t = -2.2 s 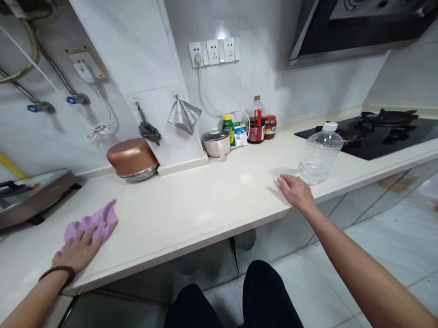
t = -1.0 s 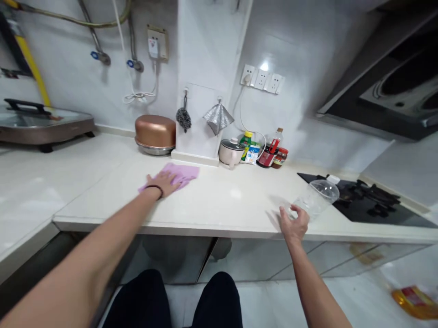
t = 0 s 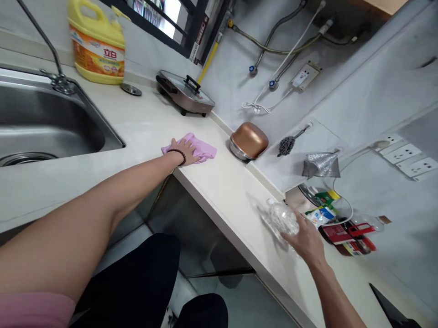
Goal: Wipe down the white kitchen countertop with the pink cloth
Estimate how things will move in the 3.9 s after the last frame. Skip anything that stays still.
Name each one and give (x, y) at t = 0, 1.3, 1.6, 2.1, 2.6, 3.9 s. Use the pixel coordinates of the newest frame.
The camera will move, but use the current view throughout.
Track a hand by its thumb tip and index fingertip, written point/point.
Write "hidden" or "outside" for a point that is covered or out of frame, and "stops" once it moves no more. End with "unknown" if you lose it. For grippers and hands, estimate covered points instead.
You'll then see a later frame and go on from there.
pink cloth: (194, 149) (293, 244) (288, 226) (226, 156) (238, 196) (306, 237)
clear plastic bottle with white cap: (282, 221) (373, 302) stops
left hand: (202, 157)/(195, 148) (305, 270)/(297, 248) (297, 243)/(290, 227) (234, 164)/(227, 155) (237, 213)/(240, 200) (309, 268)/(314, 254)
right hand: (284, 229)/(293, 210) (370, 313)/outside (366, 310)/(394, 314) (321, 236)/(332, 231) (327, 240)/(330, 234) (344, 256)/(336, 247)

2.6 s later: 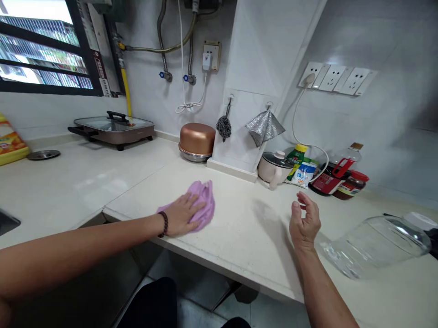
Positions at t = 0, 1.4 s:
pink cloth: (197, 203) (293, 205)
left hand: (200, 223)/(204, 205) (307, 237)/(309, 218)
right hand: (296, 203)/(300, 193) (321, 210)/(314, 203)

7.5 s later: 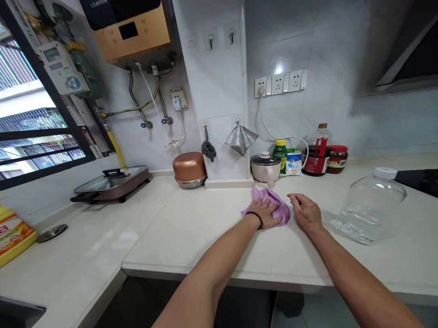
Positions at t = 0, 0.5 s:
pink cloth: (270, 206) (229, 201)
left hand: (285, 220)/(279, 205) (235, 211)/(230, 200)

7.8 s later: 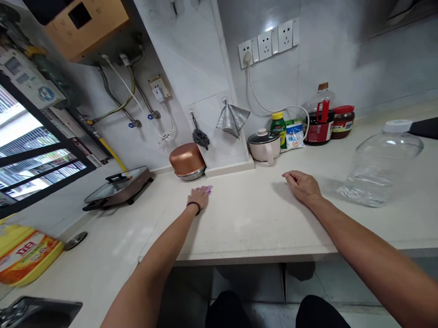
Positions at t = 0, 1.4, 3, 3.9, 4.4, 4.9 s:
pink cloth: (205, 190) (271, 181) (257, 207) (247, 177) (254, 195) (265, 222)
left hand: (206, 193)/(208, 188) (276, 183)/(275, 177) (268, 213)/(270, 204) (249, 178)/(248, 175) unknown
right hand: (288, 176)/(282, 178) (292, 169)/(285, 171) (297, 168)/(291, 168) (298, 169)/(291, 171) (294, 169)/(289, 171) (294, 168)/(290, 168)

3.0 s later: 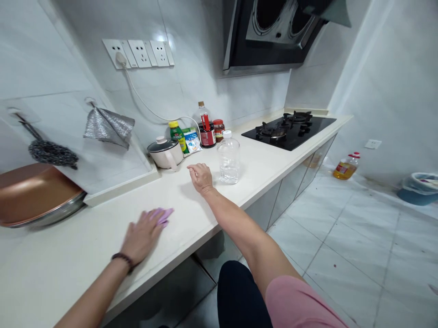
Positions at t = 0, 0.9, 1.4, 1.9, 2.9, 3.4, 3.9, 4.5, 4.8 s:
pink cloth: (160, 217) (152, 188) (159, 205) (169, 229) hidden hidden hidden (186, 184) (139, 192)
left hand: (171, 219)/(175, 208) (154, 189)/(154, 185) unknown

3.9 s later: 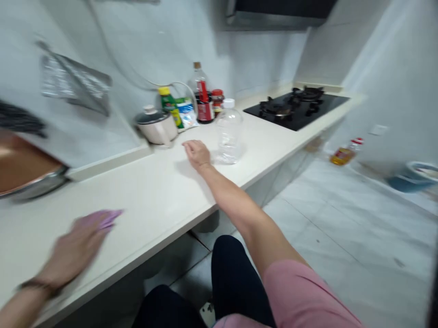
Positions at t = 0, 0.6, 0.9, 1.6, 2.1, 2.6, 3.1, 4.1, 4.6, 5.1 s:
pink cloth: hidden (180, 161) (127, 168) (41, 247) (197, 191) (119, 226) outside (146, 171) outside outside

